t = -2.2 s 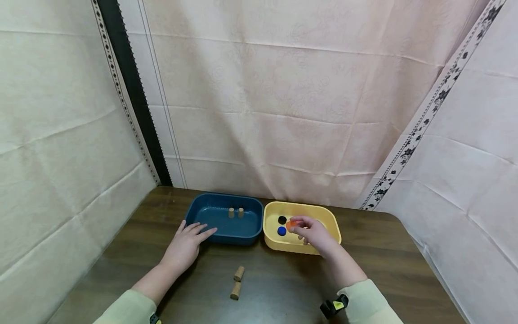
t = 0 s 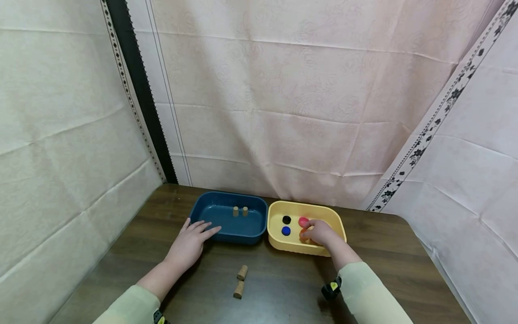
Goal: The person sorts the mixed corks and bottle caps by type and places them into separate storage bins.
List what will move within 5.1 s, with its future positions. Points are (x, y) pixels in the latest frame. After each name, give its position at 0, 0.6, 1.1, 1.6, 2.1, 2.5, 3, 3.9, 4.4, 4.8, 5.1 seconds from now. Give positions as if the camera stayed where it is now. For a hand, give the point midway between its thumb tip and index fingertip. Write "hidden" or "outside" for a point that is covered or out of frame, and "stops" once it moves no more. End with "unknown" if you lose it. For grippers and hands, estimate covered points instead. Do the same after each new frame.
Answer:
right hand: (300, 234) (303, 227) (298, 223) (289, 231) (273, 243) (258, 258) (247, 273) (238, 287) (238, 289) (240, 292) (243, 288)

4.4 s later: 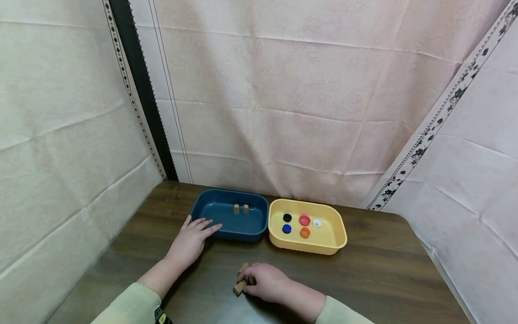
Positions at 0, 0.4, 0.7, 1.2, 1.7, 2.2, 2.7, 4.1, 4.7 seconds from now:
tan cork: (240, 287) (242, 288) (245, 285) (247, 273) (249, 259) (249, 231) (244, 217) hidden hidden
right hand: (239, 287) (241, 290) (244, 286) (247, 271) (249, 257) (249, 229) (244, 215) stops

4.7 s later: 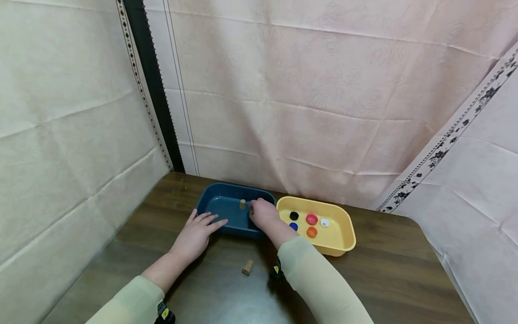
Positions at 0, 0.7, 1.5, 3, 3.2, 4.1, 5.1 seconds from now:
right hand: (248, 210) (248, 208) (260, 234) (251, 259) (248, 262) stops

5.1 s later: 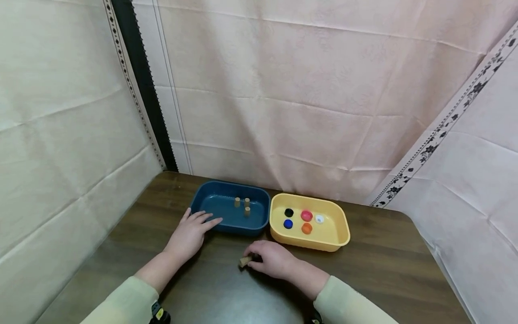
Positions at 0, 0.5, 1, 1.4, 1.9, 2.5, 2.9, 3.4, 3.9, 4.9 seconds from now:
tan cork: (245, 261) (249, 245) (251, 233) (245, 222) (239, 209) (234, 208) (234, 210) stops
right hand: (244, 261) (248, 246) (250, 232) (245, 220) (239, 208) (233, 207) (231, 210) (231, 209) (231, 209) (241, 212)

